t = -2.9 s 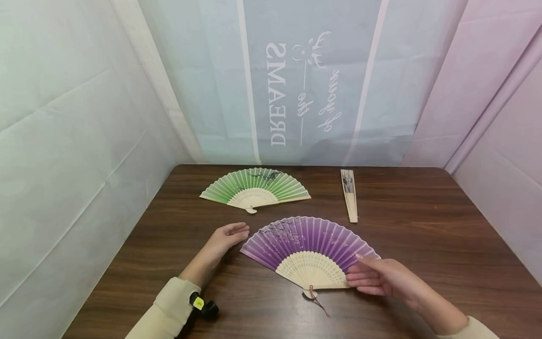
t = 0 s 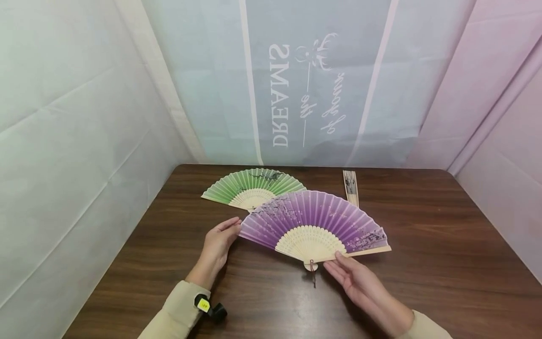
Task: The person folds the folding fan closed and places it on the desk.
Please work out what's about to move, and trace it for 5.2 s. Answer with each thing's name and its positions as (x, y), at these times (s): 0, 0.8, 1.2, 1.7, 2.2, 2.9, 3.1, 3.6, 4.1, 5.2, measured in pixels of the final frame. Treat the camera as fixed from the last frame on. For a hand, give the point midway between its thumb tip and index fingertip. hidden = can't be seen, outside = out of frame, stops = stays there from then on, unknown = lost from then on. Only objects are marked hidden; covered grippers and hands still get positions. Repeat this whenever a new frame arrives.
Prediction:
purple folding fan: (311, 225) (313, 216) (311, 213) (310, 212) (310, 207) stops
left hand: (242, 224) (246, 219) (251, 221) (259, 221) (265, 217) (266, 215) (265, 214) (265, 212) (266, 208) (270, 205)
right hand: (340, 256) (342, 248) (338, 245) (338, 243) (338, 237) (339, 234) stops

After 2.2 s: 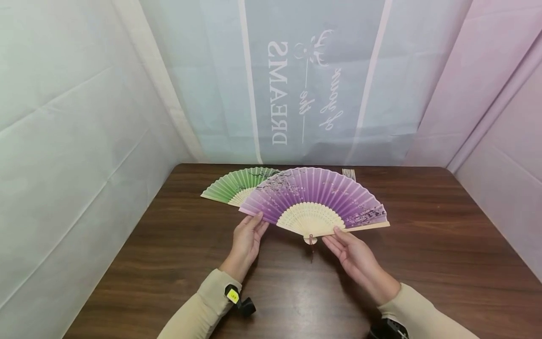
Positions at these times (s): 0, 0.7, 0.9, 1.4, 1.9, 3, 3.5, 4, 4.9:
left hand: (266, 212) (267, 209) (265, 209) (265, 207) (267, 203) (270, 200) (274, 196) stops

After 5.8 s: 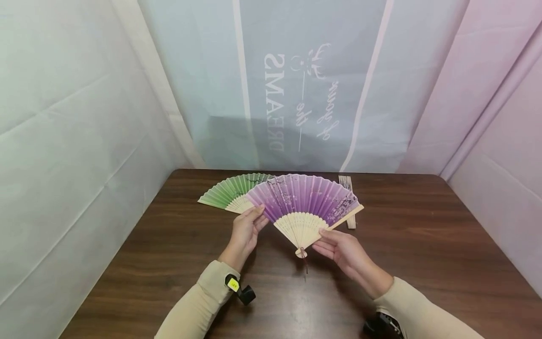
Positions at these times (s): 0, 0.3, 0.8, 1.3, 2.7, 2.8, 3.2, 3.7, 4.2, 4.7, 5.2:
left hand: (268, 206) (269, 205) (270, 205) (270, 205) (273, 207) (274, 208) (274, 208) (276, 207) (277, 207) stops
right hand: (323, 232) (323, 232) (321, 232) (320, 233) (316, 236) (316, 236) (317, 237) (315, 239) stops

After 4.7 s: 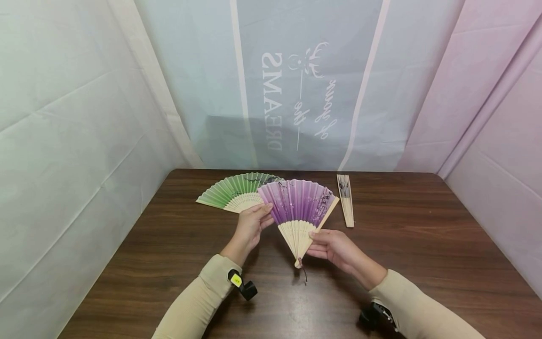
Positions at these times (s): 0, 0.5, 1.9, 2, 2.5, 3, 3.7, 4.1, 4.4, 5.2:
left hand: (276, 206) (278, 207) (280, 207) (280, 208) (281, 208) (283, 208) (286, 210) stops
right hand: (312, 238) (311, 240) (309, 242) (309, 242) (306, 242) (307, 244) (306, 245) (305, 246) stops

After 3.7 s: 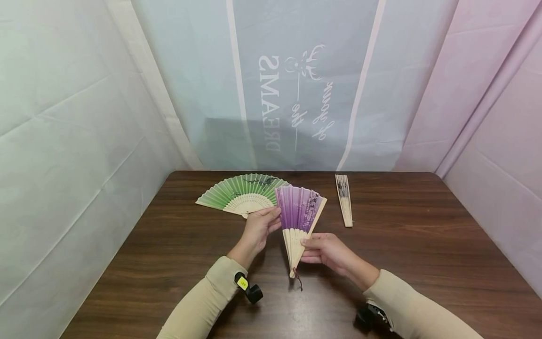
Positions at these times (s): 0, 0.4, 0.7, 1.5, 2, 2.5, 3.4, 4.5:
left hand: (284, 211) (286, 211) (287, 211) (288, 213) (291, 216) (292, 217) (295, 220) (297, 220)

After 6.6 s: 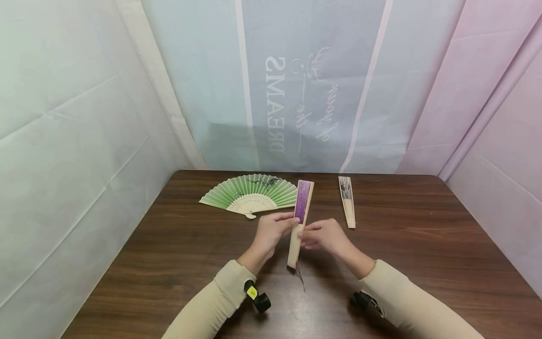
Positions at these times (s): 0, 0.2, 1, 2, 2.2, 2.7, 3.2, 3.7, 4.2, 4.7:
purple folding fan: (299, 222) (303, 216) (311, 203) (318, 200) stops
left hand: (302, 218) (303, 221) (306, 227) (320, 217) (321, 219) (320, 218) (320, 217) (320, 217) (313, 214) (298, 208)
right hand: (302, 235) (307, 228) (315, 213) (325, 221) (325, 223) (324, 221) (324, 220) (325, 220) (327, 212) (317, 212)

